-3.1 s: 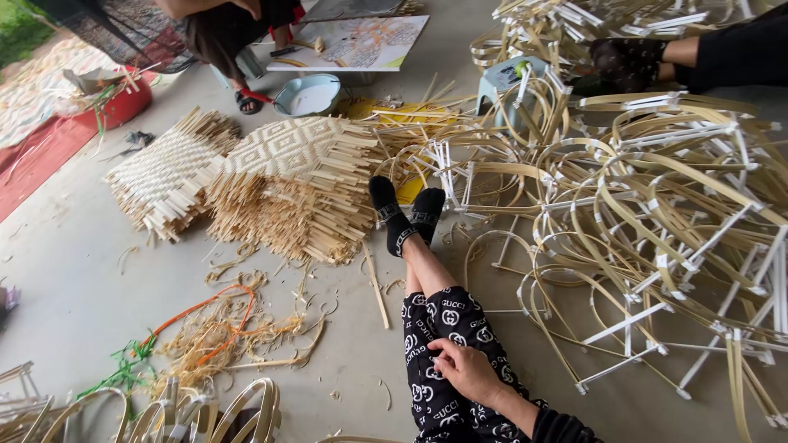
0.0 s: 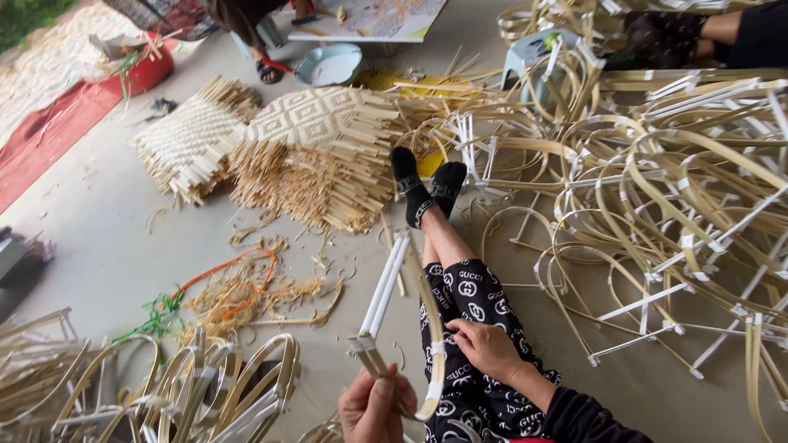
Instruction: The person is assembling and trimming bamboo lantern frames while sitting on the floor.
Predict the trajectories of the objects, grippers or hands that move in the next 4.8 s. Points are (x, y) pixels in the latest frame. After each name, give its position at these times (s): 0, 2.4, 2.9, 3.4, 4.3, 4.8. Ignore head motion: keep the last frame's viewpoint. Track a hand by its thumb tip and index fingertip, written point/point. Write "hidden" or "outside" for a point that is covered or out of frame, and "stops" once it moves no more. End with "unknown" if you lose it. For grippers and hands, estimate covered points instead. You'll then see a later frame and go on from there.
U-shaped bamboo frame with white crossbars: (404, 330) hidden hidden hidden (458, 404) (491, 425)
red-handled pruning shears: hidden (520, 398) (487, 403) (532, 389) (515, 377) (516, 388)
right hand: (455, 336)/(451, 327) (517, 406)/(502, 365) (518, 403)/(501, 372) (531, 405)/(506, 352) (493, 399)/(486, 376) (493, 401)/(487, 397)

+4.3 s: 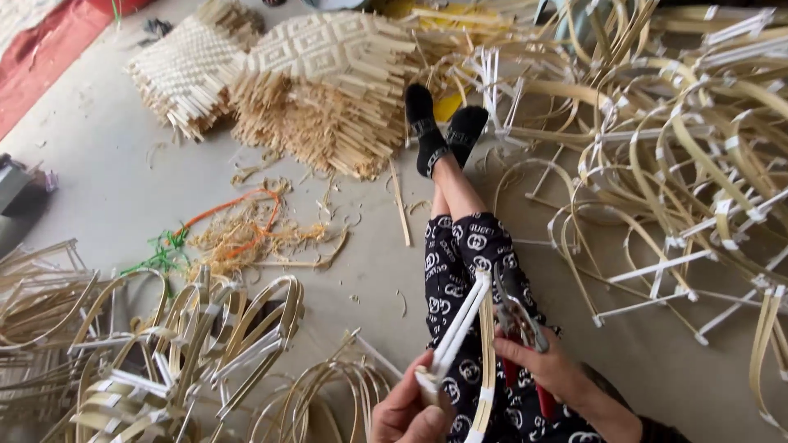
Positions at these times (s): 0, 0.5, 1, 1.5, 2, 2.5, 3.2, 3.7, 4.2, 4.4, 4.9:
U-shaped bamboo frame with white crossbars: (465, 357) (494, 372) (467, 399) (505, 420) (489, 430) (490, 441) (453, 309) (529, 305) hidden hidden hidden
U-shaped bamboo frame with white crossbars: (357, 385) (357, 385) (357, 385) (357, 385) (357, 385) (357, 385) (357, 385) (357, 385) (357, 385) (355, 351) (307, 351)
red-handled pruning shears: (523, 330) (523, 340) (545, 340) (546, 346) (539, 382) (530, 376) (493, 373) stops
left hand: (434, 411)/(426, 356) (451, 336)/(456, 305) (475, 341)/(483, 315) (486, 361)/(500, 359) (481, 368)/(500, 359) (484, 375)/(501, 367) (386, 330)/(366, 289) (465, 390)/(472, 368) (350, 343)/(342, 327) (361, 325)/(354, 313) (371, 312)/(380, 299)
right hand: (498, 350)/(493, 326) (498, 350)/(492, 346) (532, 350)/(527, 303) (550, 360)/(533, 301) (556, 396)/(511, 328) (530, 380)/(510, 343) (518, 341)/(503, 321) (528, 333)/(517, 317) unknown

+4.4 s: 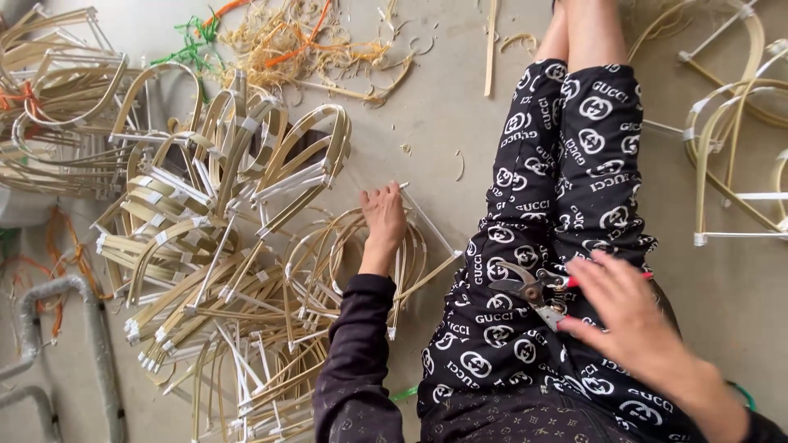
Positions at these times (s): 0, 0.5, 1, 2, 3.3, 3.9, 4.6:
U-shaped bamboo frame with white crossbars: (406, 246) (386, 272) (549, 358) (536, 375) (533, 363) (547, 371) (548, 259)
red-handled pruning shears: (554, 299) (556, 299) (702, 287) (592, 315) (579, 291) (600, 297) (553, 324)
left hand: (397, 200)/(392, 185) (421, 196)/(435, 182) (531, 281)/(548, 274) (538, 307)/(560, 300) (553, 277)/(566, 259) (526, 282)/(543, 272) (475, 278)/(455, 204)
right hand: (568, 323)/(578, 263) (572, 323)/(562, 256) (659, 278)/(688, 229) (583, 320)/(579, 276) (540, 310)/(539, 283) (604, 311)/(611, 262) (601, 291)/(584, 266)

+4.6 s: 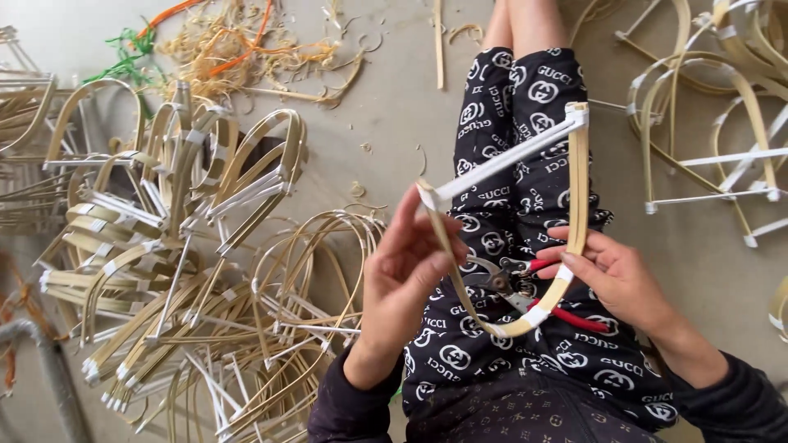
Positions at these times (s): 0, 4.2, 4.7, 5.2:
right hand: (568, 255)/(550, 233) outside outside outside

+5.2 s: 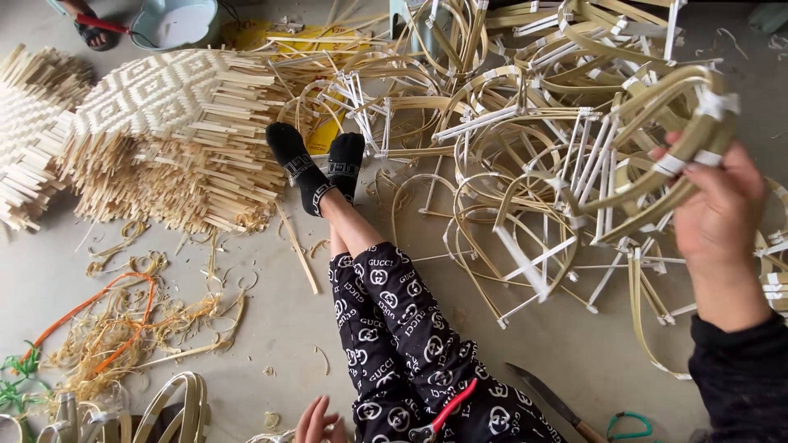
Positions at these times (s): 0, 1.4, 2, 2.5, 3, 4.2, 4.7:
U-shaped bamboo frame with white crossbars: (646, 154) (442, 336) (425, 337) (372, 362) (331, 381) (491, 389) (510, 433)
dark-bladed knife with wooden handle: (557, 405) (557, 405) (541, 383) (530, 368) hidden outside outside
left hand: (339, 418)/(325, 401) (495, 393)/(506, 367) (451, 372)/(463, 365) unknown
right hand: (684, 164)/(685, 135) (516, 292)/(497, 257) (462, 349)/(455, 343) (529, 377)/(530, 356) (518, 373)/(518, 371) outside/(431, 419) outside/(452, 433)

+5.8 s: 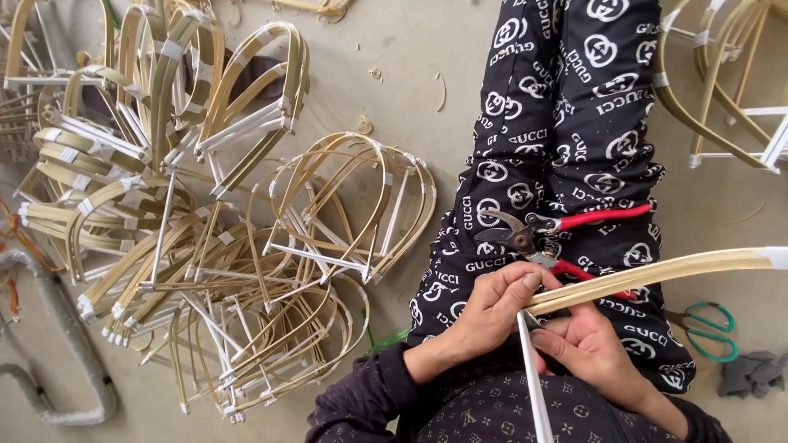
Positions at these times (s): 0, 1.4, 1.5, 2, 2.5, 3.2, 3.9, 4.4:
U-shaped bamboo frame with white crossbars: (640, 326) (627, 333) (638, 322) (625, 339) (632, 328) (641, 333) (484, 266) hidden
dark-bladed knife with wooden handle: (537, 320) (589, 292) (545, 318) (588, 298) (573, 298) (560, 305) (638, 342) (611, 255)
left hand: (530, 275)/(552, 284) (498, 296)/(517, 306) (505, 286)/(526, 294) (485, 294)/(506, 306) (488, 291)/(510, 298) (485, 292)/(507, 302) (420, 281)/(436, 283) unknown
right hand: (541, 337)/(532, 294) (590, 309)/(579, 282) (561, 324)/(551, 288) (587, 313)/(578, 308) (575, 308)/(567, 280) (571, 309)/(555, 279) (585, 249)/(568, 220) (589, 251)/(602, 226)

